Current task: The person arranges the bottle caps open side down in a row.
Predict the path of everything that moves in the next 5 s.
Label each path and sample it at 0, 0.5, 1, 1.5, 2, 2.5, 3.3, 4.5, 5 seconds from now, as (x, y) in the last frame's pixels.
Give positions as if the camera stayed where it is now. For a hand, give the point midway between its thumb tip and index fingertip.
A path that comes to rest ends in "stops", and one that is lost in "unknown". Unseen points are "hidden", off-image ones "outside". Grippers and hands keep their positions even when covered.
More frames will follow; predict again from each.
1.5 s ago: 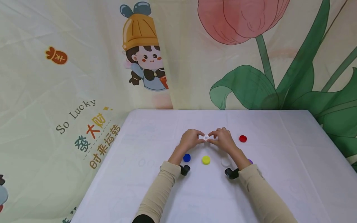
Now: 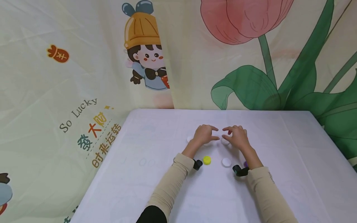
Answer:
plain white bottle cap: (225, 141) (225, 141) (225, 141) (224, 135) (223, 133) (225, 142) stops
left hand: (208, 134) (214, 139) (213, 140) (212, 135) (212, 133) (212, 141) stops
right hand: (212, 133) (217, 139) (216, 140) (215, 136) (215, 133) (218, 142) (220, 145) (218, 146) (218, 147)

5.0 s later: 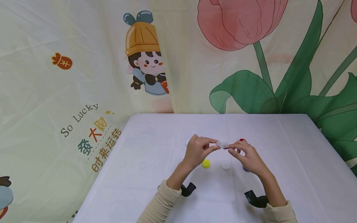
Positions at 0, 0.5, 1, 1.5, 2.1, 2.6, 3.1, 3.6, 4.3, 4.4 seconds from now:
plain white bottle cap: (223, 146) (222, 148) (223, 148) (224, 146) (225, 136) (224, 141) (224, 147) (225, 147) hidden hidden
left hand: (209, 144) (210, 147) (210, 148) (210, 147) (213, 137) (212, 141) (212, 147) (213, 145) (228, 139) (229, 140)
right hand: (217, 149) (214, 148) (215, 148) (216, 147) (218, 136) (216, 141) (216, 147) (219, 146) (231, 139) (232, 140)

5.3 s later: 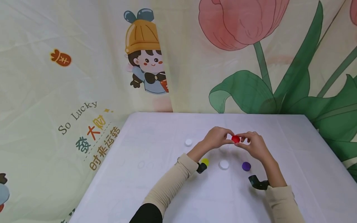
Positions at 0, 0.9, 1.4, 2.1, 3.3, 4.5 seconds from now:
red bottle cap: (236, 139) (226, 145) (224, 146) (222, 144) (221, 144) (226, 142)
left hand: (224, 139) (213, 145) (209, 144) (210, 144) (211, 145) (213, 142)
right hand: (225, 140) (216, 146) (214, 147) (213, 146) (214, 145) (217, 142)

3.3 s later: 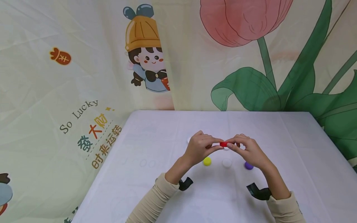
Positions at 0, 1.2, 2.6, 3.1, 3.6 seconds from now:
red bottle cap: (223, 144) (229, 141) (246, 145) (245, 147) (246, 148)
left hand: (213, 145) (215, 141) (233, 145) stops
right hand: (216, 145) (219, 141) (236, 145) (236, 147) (237, 148)

